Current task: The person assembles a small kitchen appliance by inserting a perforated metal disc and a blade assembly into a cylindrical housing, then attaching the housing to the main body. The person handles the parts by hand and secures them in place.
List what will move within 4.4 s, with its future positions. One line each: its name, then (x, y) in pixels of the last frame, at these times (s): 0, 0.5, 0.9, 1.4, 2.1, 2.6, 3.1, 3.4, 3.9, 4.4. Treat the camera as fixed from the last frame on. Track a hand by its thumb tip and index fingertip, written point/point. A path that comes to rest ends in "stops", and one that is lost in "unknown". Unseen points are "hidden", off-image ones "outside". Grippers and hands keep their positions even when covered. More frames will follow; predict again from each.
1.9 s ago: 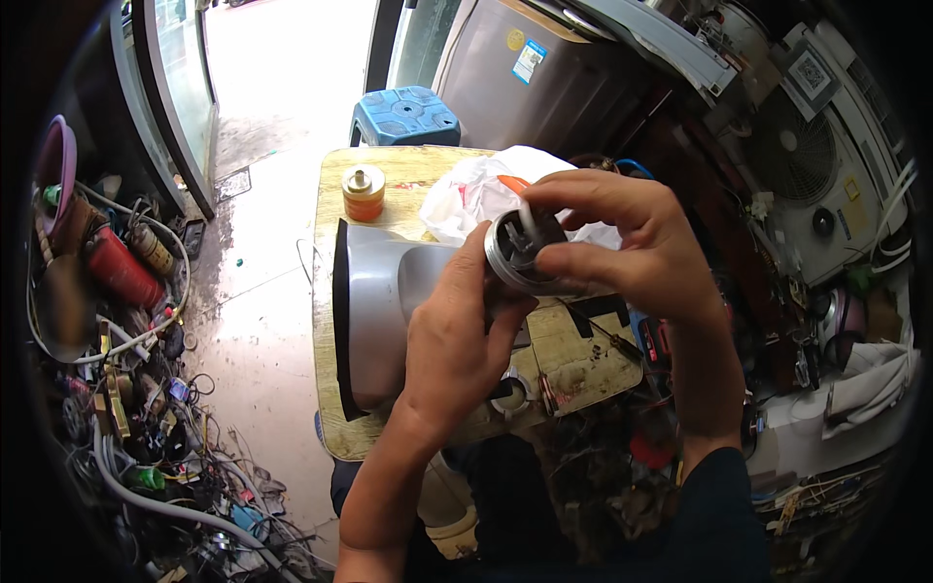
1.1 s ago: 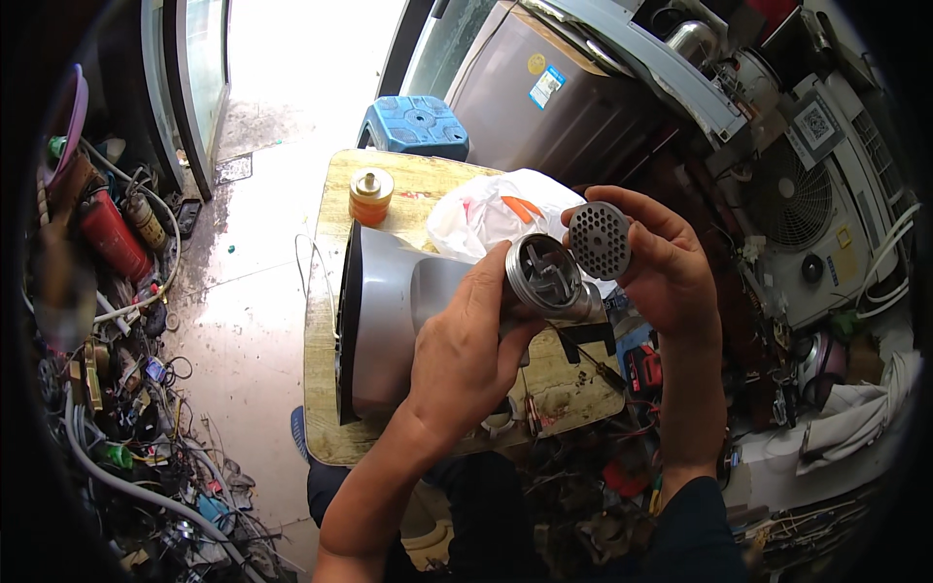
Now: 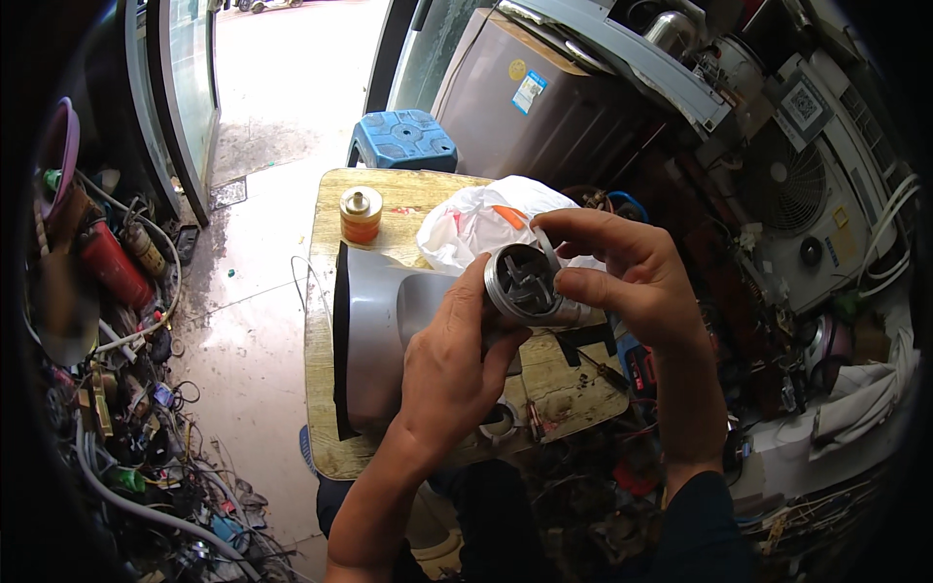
metal grinder head housing with blade: (528, 287) (508, 291) (503, 292) (506, 302) (499, 308) (498, 315) (483, 296) (480, 309) (491, 312) (489, 314)
perforated metal disc: (548, 251) (532, 278) (530, 282) (523, 281) (522, 286) (522, 292) (515, 277) (512, 281) (521, 282) (521, 288)
left hand: (513, 332)/(484, 255) (515, 333)/(487, 257) (509, 333)/(484, 258) (510, 337)/(481, 262) (508, 338)/(481, 264) (503, 337)/(488, 270) (503, 327)/(477, 262) (500, 330)/(469, 266) (491, 337)/(465, 264) (488, 337)/(465, 269)
right hand: (559, 286)/(544, 220) (527, 317)/(517, 247) (529, 320)/(517, 251) (544, 302)/(535, 233) (533, 315)/(518, 254) (534, 325)/(517, 262) (522, 306)/(503, 245) (521, 307)/(507, 244) (531, 314)/(509, 234) (532, 342)/(514, 243)

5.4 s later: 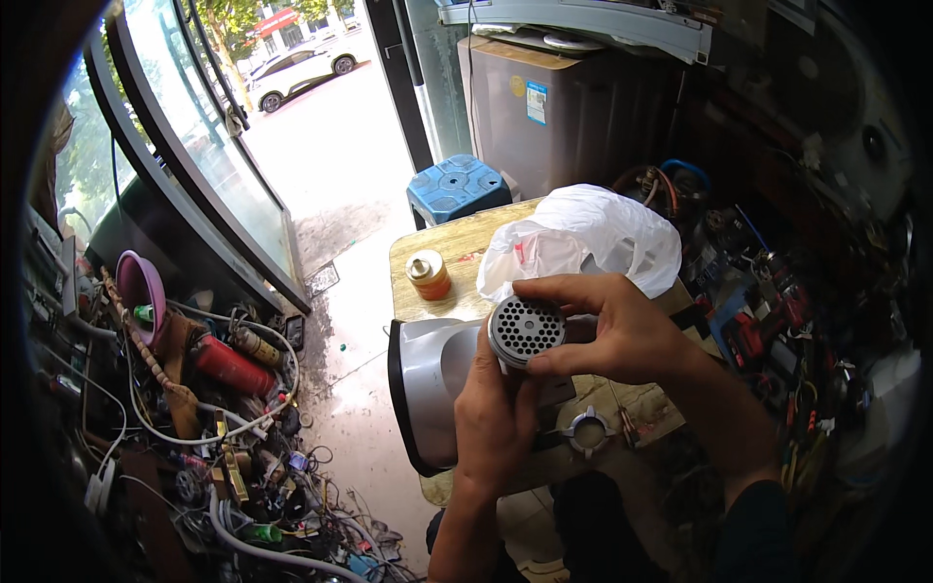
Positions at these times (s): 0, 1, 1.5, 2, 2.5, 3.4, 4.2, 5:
metal grinder head housing with blade: (520, 353) (521, 349) (518, 345) (517, 339) (541, 326) (538, 329) stops
perforated metal disc: (526, 326) (531, 325) (533, 323) (534, 329) (650, 290) (619, 395) (619, 401) (628, 395)
right hand: (533, 370)/(514, 288) (538, 367)/(524, 285) (539, 359)/(538, 282) (543, 358)/(540, 303) (664, 283)/(665, 231) (652, 380)/(604, 371) (664, 384)/(602, 369) (675, 377)/(610, 363)

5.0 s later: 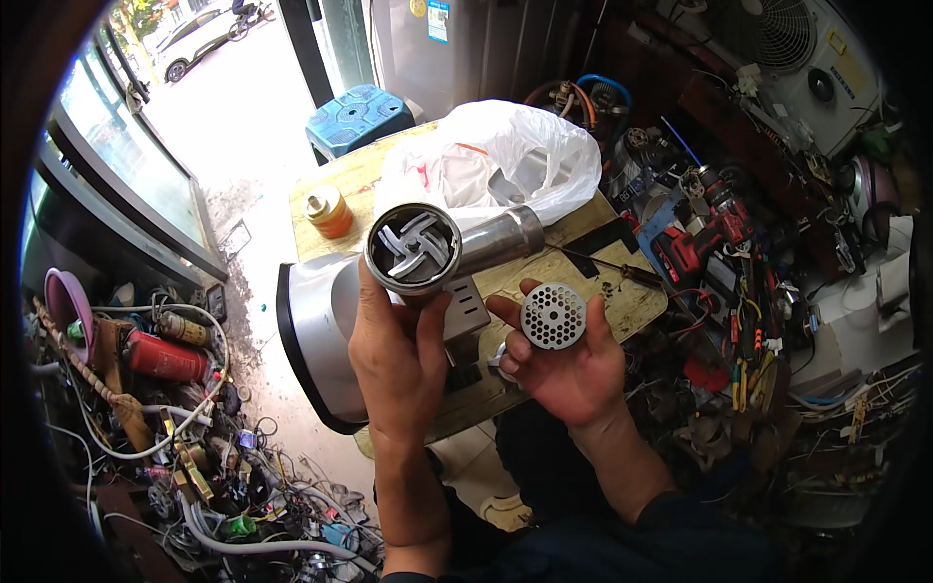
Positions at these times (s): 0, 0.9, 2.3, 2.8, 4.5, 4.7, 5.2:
metal grinder head housing with blade: (430, 248) (437, 247) (446, 247) (423, 245) (407, 253) (418, 260) (412, 272)
perforated metal disc: (553, 316) (552, 320) (548, 342) (539, 332) (523, 286) stops
white plastic bag: (493, 163) (493, 163) (493, 163) (493, 163) (493, 163) (500, 149) (477, 174)
left hand: (428, 300)/(385, 250) (440, 298)/(376, 243) (447, 295)/(381, 239) (439, 294)/(386, 247) (435, 289)/(391, 262) (438, 295)/(385, 260) (429, 303)/(387, 270)
right hand: (605, 293)/(526, 281) (607, 301)/(529, 282) (583, 323)/(525, 307) (553, 342)/(537, 319) (500, 216)/(485, 210) (522, 169)/(529, 161) (533, 226)/(546, 223)

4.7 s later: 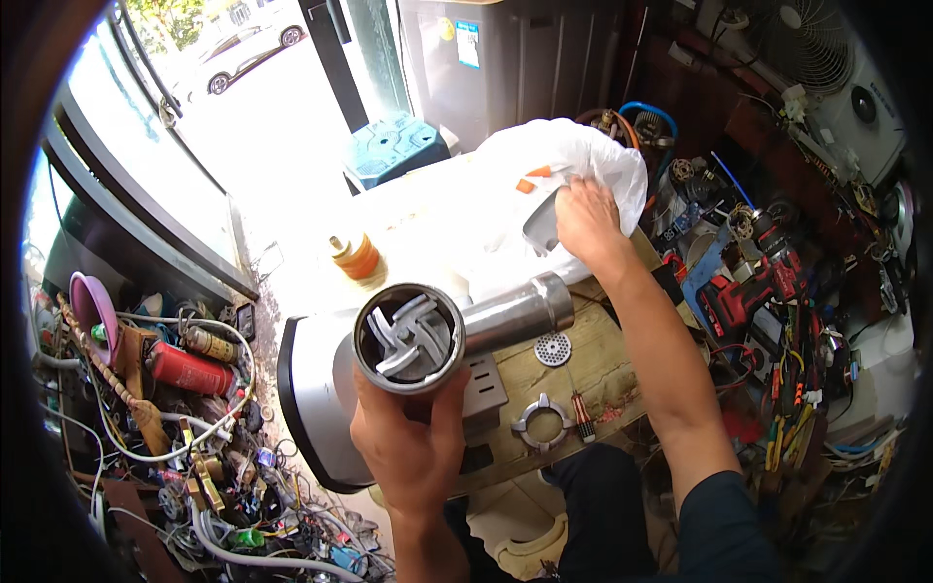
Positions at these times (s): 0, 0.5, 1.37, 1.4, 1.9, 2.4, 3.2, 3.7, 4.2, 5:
metal grinder head housing with blade: (430, 334) (425, 344) (411, 345) (413, 345) (424, 345) (412, 341) (425, 329) (424, 327) (410, 332) (406, 330)
metal feed tray: (545, 222) (552, 237) (566, 219) (562, 214) (589, 180) (494, 207) (508, 214) (507, 228) (508, 240) (473, 227)
white plastic bag: (536, 189) (510, 216) (518, 220) (519, 218) (544, 212) (553, 208) (549, 202) (546, 209) (543, 217) (535, 218)
right hand: (560, 212)/(568, 203) (570, 275)/(584, 271) (574, 245)/(583, 238) (576, 238)/(584, 231) (627, 171)/(621, 182) (519, 226)/(510, 233) (550, 210)/(541, 219) (539, 221)/(530, 224) (531, 242)/(522, 237) (494, 274)/(488, 260)

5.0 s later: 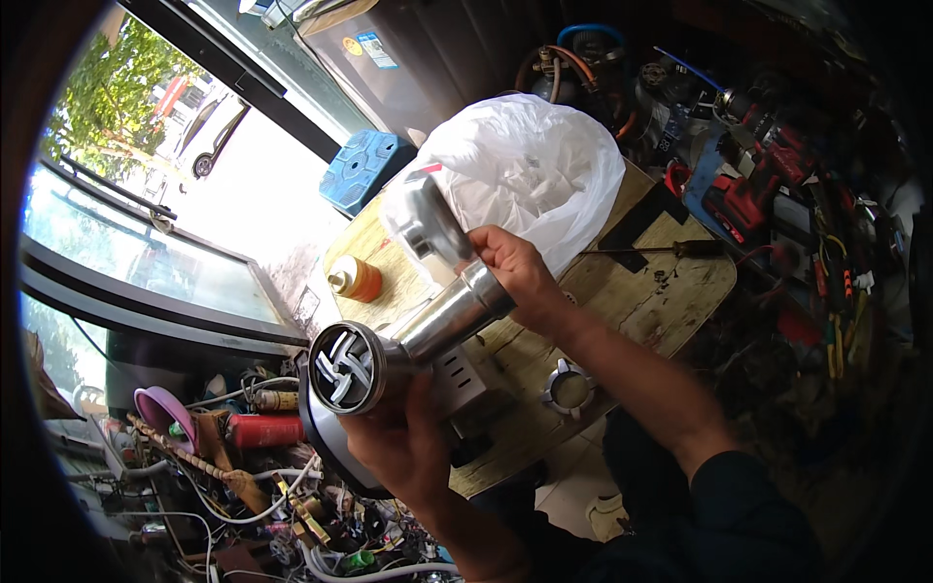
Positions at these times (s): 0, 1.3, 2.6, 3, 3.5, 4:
metal grinder head housing with blade: (382, 350) (391, 349) (387, 339) (399, 337) stops
metal feed tray: (430, 226) (420, 184) (453, 226) stops
white plastic bag: (513, 182) (499, 166) stops
left hand: (417, 376)/(369, 363) (422, 377)/(370, 361) (428, 369)/(368, 357) (434, 370)/(345, 349) stops
right hand: (461, 265)/(455, 252) (457, 256)/(448, 239) (572, 407)/(557, 362) (571, 419)/(556, 377) (569, 350)/(572, 309) (565, 325)/(555, 282)

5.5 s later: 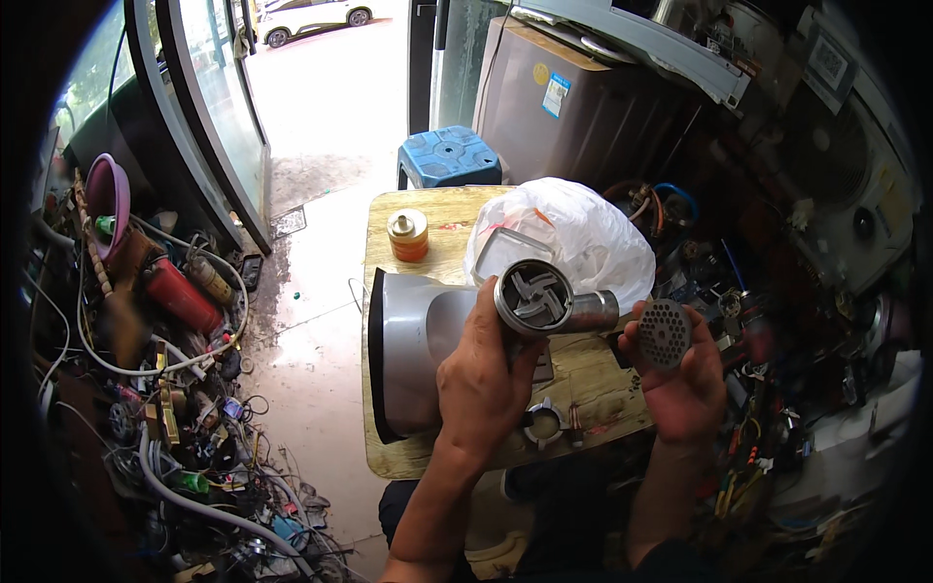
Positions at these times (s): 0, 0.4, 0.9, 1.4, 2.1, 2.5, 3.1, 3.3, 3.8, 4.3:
perforated metal disc: (663, 334) (654, 319) (646, 315) (638, 311) (632, 318) (646, 306) (661, 303) (659, 304) (652, 309) hidden
right hand: (695, 358)/(676, 302) (696, 339)/(667, 288) unknown

